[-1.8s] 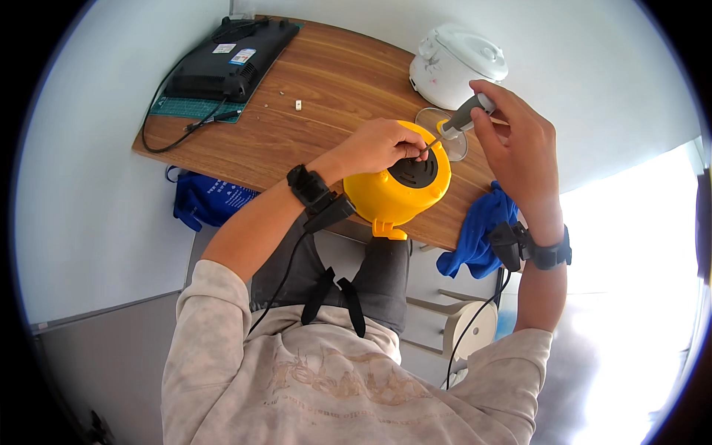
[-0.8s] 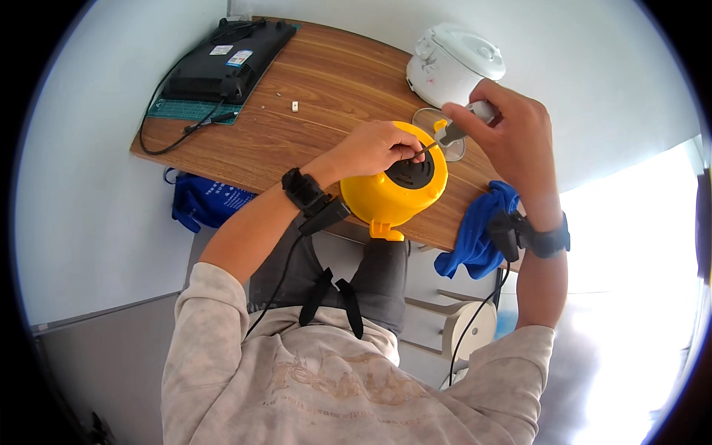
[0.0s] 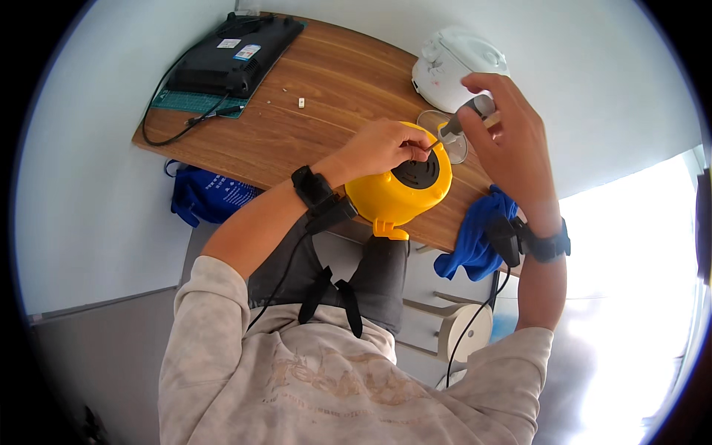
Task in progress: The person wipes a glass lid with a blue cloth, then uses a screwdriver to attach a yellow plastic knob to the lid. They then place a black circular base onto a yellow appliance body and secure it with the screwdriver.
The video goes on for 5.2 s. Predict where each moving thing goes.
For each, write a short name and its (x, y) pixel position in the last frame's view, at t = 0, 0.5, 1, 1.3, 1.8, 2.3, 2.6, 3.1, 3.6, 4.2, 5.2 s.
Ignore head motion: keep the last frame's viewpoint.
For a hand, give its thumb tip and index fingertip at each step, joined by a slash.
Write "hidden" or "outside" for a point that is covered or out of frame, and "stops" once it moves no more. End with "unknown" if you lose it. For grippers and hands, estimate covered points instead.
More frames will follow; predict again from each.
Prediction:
left hand: (423, 154)/(423, 149) (420, 155)/(424, 151) (420, 152)/(421, 151) (419, 153)/(420, 152) (425, 157)/(426, 151) (423, 153)/(425, 147) (420, 157)/(426, 151) (423, 157)/(424, 152) (421, 159)/(423, 154) (419, 159)/(421, 155) (401, 122)/(407, 108)
right hand: (460, 105)/(467, 88) (443, 109)/(478, 110) (470, 113)/(475, 96) (461, 95)/(497, 120) (464, 87)/(498, 128) (472, 117)/(477, 106) (457, 111)/(495, 127) (450, 93)/(487, 124) (468, 108)/(497, 129) (464, 118)/(471, 103) (487, 108)/(475, 92)

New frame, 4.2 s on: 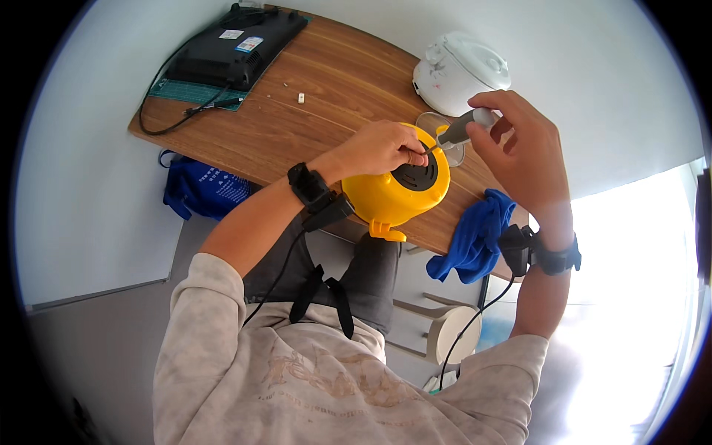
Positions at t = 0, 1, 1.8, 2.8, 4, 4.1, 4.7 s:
left hand: (418, 161)/(419, 157) (402, 123)/(409, 110) (401, 134)/(396, 125) (395, 132)/(391, 124) (390, 131)/(387, 124) (390, 130)/(387, 124) (385, 128)/(384, 123)
right hand: (467, 123)/(476, 109) (490, 115)/(480, 98) (475, 109)/(508, 140) (469, 109)/(483, 117) (463, 108)/(479, 101) (459, 110)/(474, 100) (458, 103)/(478, 100)

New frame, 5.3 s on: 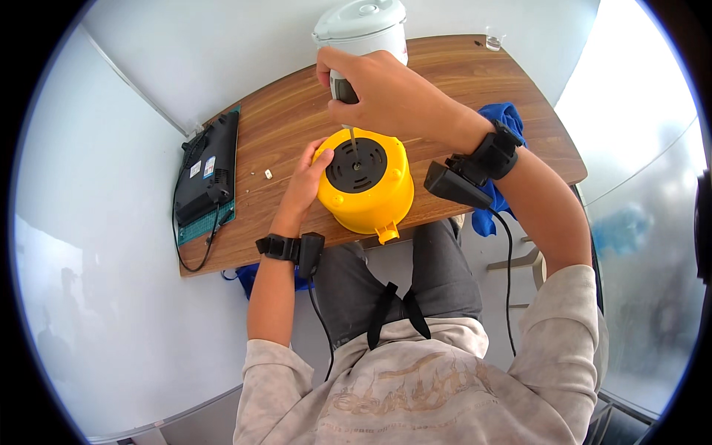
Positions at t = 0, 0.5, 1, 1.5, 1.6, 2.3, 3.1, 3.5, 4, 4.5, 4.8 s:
grey and white screwdriver: (345, 102) (366, 94) (348, 100) (366, 96) (367, 97) (336, 111) (331, 117) (350, 115) (326, 119) (324, 128) (328, 124)
right hand: (335, 106)/(330, 81) (353, 91)/(356, 68) (341, 97)/(328, 72) (359, 103)/(354, 73) (361, 105)/(354, 75) (324, 109)/(326, 88) (312, 105)/(315, 89) (321, 95)/(358, 84) (303, 116)/(313, 94) (287, 118)/(305, 89) (305, 100)/(330, 89)

